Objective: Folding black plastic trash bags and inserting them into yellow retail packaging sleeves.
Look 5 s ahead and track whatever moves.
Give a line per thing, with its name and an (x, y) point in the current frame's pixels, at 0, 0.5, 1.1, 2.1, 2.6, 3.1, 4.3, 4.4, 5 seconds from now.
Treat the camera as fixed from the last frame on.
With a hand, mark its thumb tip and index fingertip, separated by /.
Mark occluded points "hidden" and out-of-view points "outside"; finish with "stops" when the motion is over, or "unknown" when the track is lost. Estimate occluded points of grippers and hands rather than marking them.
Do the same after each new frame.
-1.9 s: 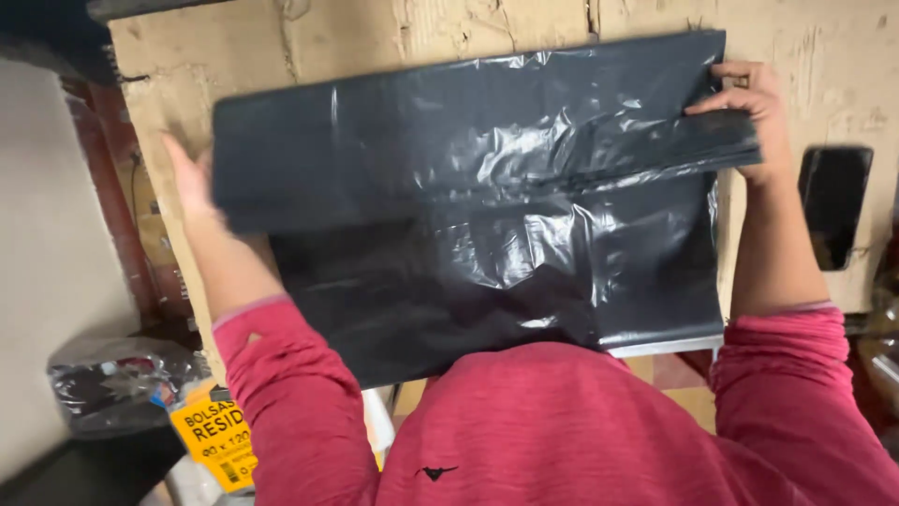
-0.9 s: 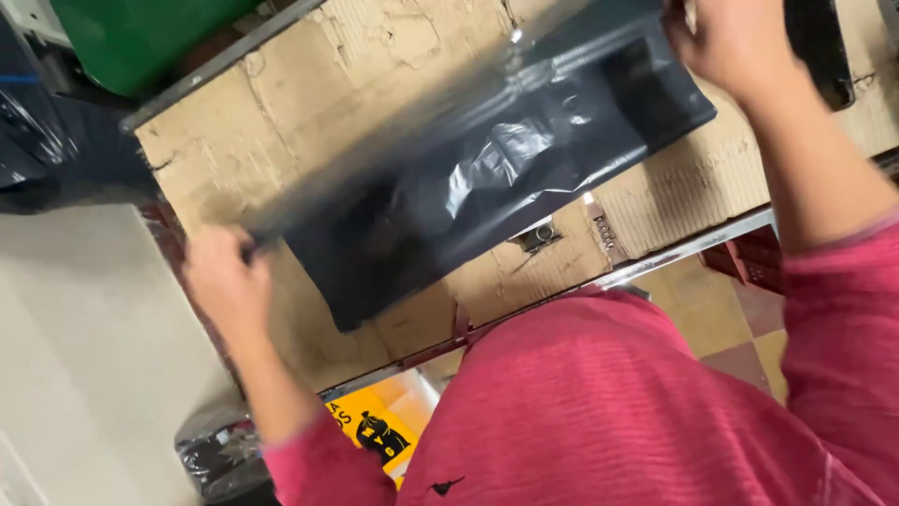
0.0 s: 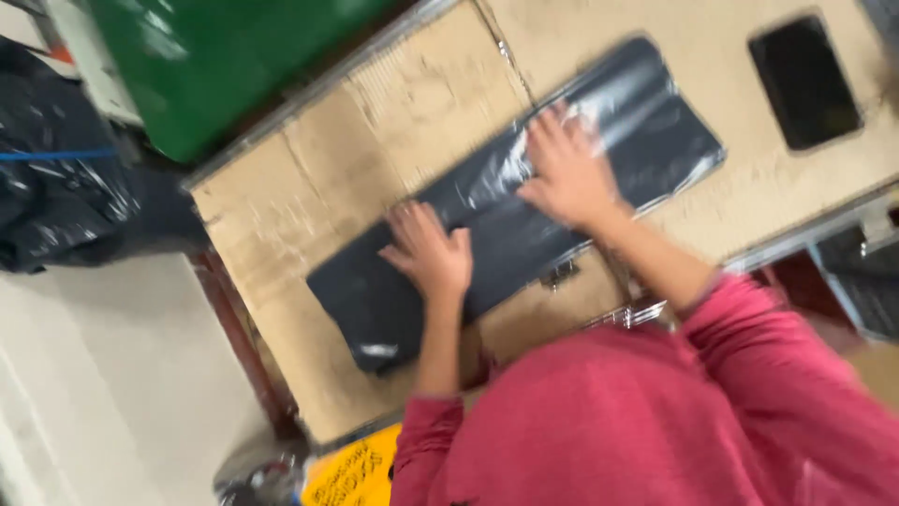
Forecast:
black plastic trash bag: (513, 208) (511, 197) (555, 228) (516, 276) (562, 173) (544, 193) (549, 282) (553, 282) (552, 271)
yellow printed packaging sleeve: (358, 475) (358, 475) (358, 475) (358, 475) outside outside (297, 307) (312, 282) (310, 286)
left hand: (465, 231)/(414, 204) (462, 336)/(411, 288) (481, 185)/(507, 220) (504, 236)/(485, 228) (403, 477)/(389, 481) (408, 460)/(399, 463) (381, 281)/(380, 277) (396, 266)/(394, 262) (406, 265)/(386, 273)
right hand: (515, 195)/(526, 134) (530, 203)/(529, 141) (579, 261)/(570, 264) unknown

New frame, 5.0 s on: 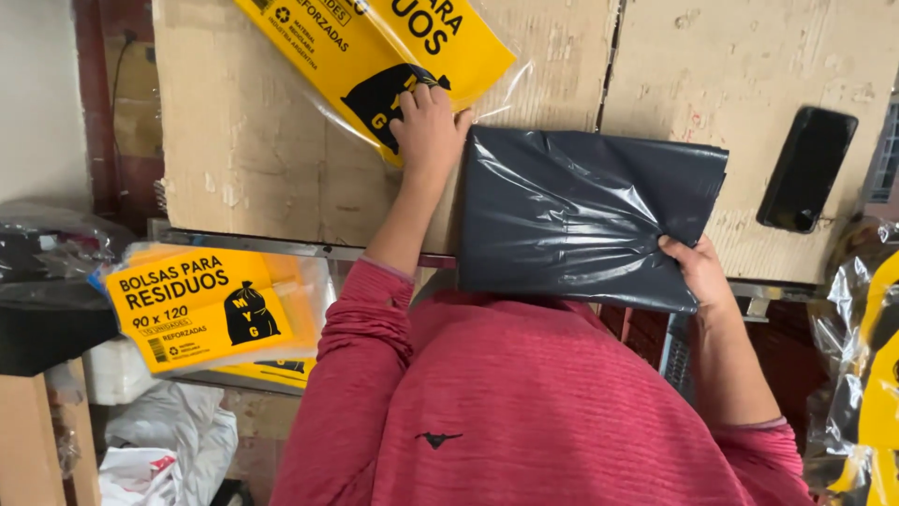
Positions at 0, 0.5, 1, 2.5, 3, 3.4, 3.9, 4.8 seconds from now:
black plastic trash bag: (587, 218) (577, 156) (451, 179) hidden hidden hidden hidden hidden
yellow printed packaging sleeve: (377, 49) (361, 43) outside outside outside stops
black plastic trash bag: hidden hidden hidden outside outside (528, 190) outside (542, 39)
left hand: (467, 112)/(438, 104) (402, 168)/(392, 151) (343, 131)/(346, 132) outside outside (331, 424)/(317, 385) outside (350, 110)/(317, 90)
right hand: (664, 241)/(661, 233) (627, 211)/(630, 201) (531, 93)/(534, 84) outside (795, 282)/(823, 266) (750, 210)/(794, 181) outside (754, 177)/(781, 174)

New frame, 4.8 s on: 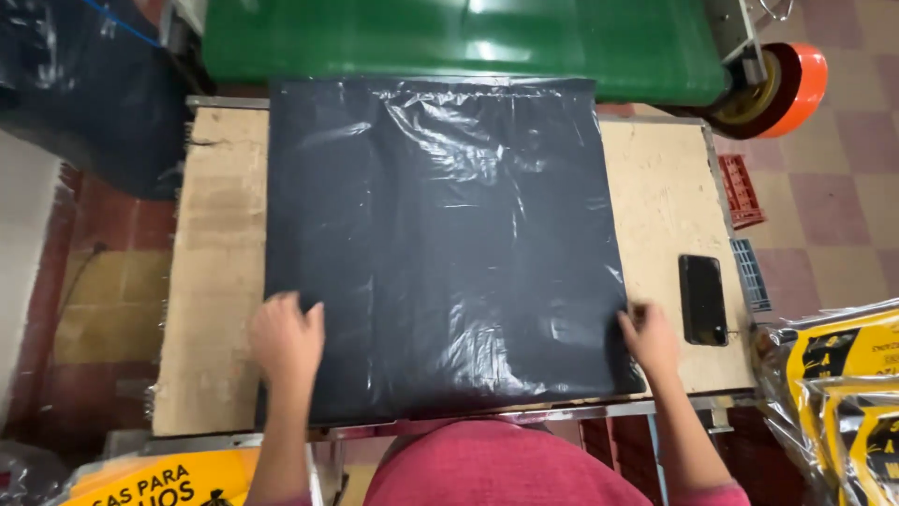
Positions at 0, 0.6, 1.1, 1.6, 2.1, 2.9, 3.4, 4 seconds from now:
black plastic trash bag: (442, 246) (448, 245) (452, 249) (446, 262) (427, 264) (410, 302) (409, 308) (524, 357)
left hand: (317, 306)/(292, 295) (433, 198)/(421, 179) (273, 168)/(321, 181) (275, 208)/(260, 197) unknown
right hand: (621, 315)/(638, 310) (557, 133)/(556, 140) (596, 146)/(597, 135) (615, 219)/(598, 213) (629, 198)/(629, 193) (447, 292)/(459, 256) (486, 345)/(497, 306) (505, 393)/(491, 388)

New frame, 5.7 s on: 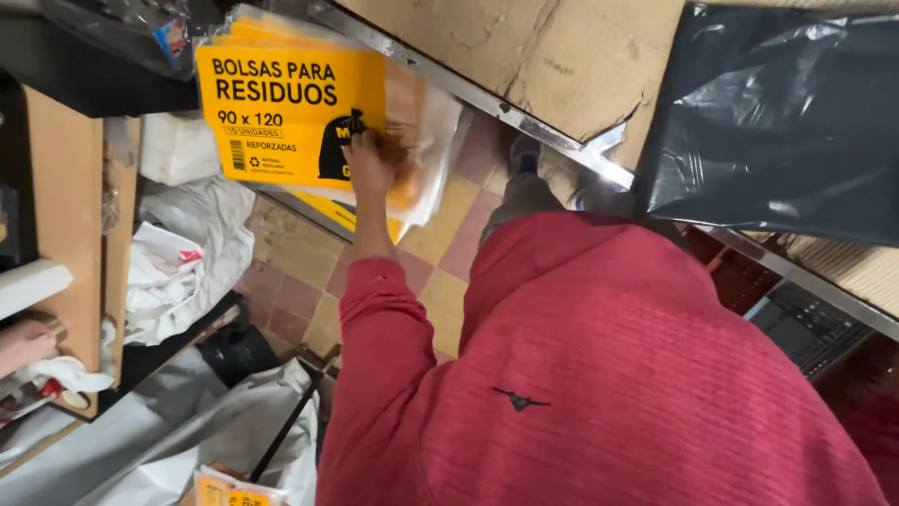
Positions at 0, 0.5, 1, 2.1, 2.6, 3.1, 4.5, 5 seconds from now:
black plastic trash bag: hidden hidden (758, 140) (742, 227) (784, 139) (601, 127) hidden hidden
yellow printed packaging sleeve: (295, 119) (309, 110) (274, 96) outside outside outside outside outside
left hand: (403, 153)/(381, 139) (369, 142)/(364, 137) (231, 46)/(235, 39) (663, 69)/(687, 33) (615, 99)/(615, 85) (529, 19)/(525, 21) outside outside

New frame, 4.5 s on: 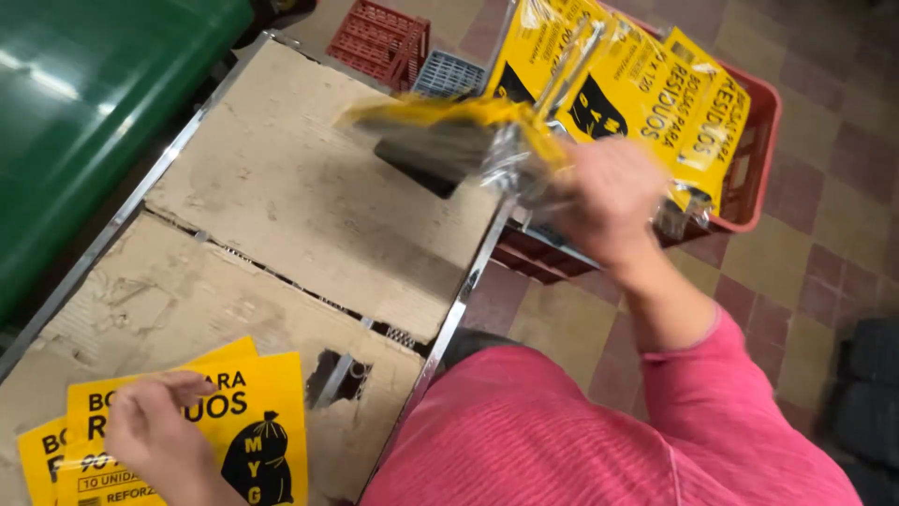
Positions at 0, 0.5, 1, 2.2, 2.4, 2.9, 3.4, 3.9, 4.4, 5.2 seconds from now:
yellow printed packaging sleeve: (457, 138) (612, 107) (564, 118) (564, 118) (564, 118) (564, 118) (564, 118) hidden hidden hidden
black plastic trash bag: hidden hidden outside (197, 364) (214, 374) (236, 390) (250, 408) (260, 379) (286, 387) (248, 393)
left hand: (152, 383)/(180, 391) (108, 406)/(125, 401) (9, 445)/(17, 418) outside outside outside (156, 422)/(89, 433) outside outside outside
right hand: (554, 159)/(556, 145) (567, 188)/(570, 169) (478, 306)/(476, 302) (285, 192)/(297, 198) (330, 230)/(341, 223) (431, 269)/(439, 259) (217, 221)/(215, 183) (147, 194)/(133, 184) (276, 210)/(265, 215) (336, 227)/(326, 223)

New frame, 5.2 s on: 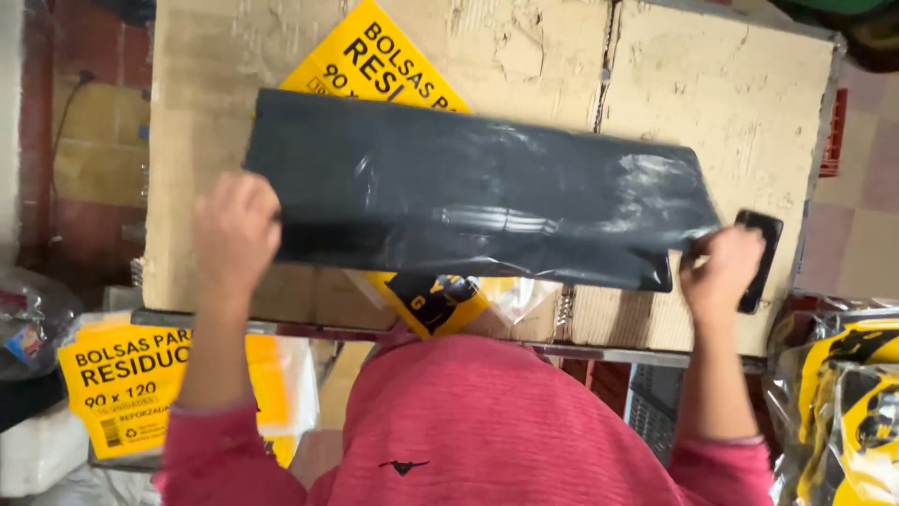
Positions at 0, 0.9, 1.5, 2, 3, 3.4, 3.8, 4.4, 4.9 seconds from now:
yellow printed packaging sleeve: (421, 288) (421, 288) (421, 288) (421, 288) (421, 288) (409, 274) (416, 191) (367, 148) (380, 151)
black plastic trash bag: (478, 194) (466, 235) (510, 249) (514, 314) (609, 339) (623, 300) (638, 295) (611, 289) (543, 315)
left hand: (274, 224)/(273, 204) (456, 218)/(447, 166) (364, 306)/(373, 287) (507, 243)/(493, 283) (622, 308)/(629, 294) (435, 284)/(400, 240) (456, 275)/(438, 263) (422, 248)/(415, 232) (425, 218)/(422, 215)
right hand: (689, 250)/(701, 247) (510, 216)/(545, 178) (436, 320)/(453, 273) (501, 358)/(494, 348) (664, 312)/(673, 297) (708, 326)/(704, 317) (688, 336)/(687, 322) (663, 346)/(675, 324) (611, 343)/(612, 320)

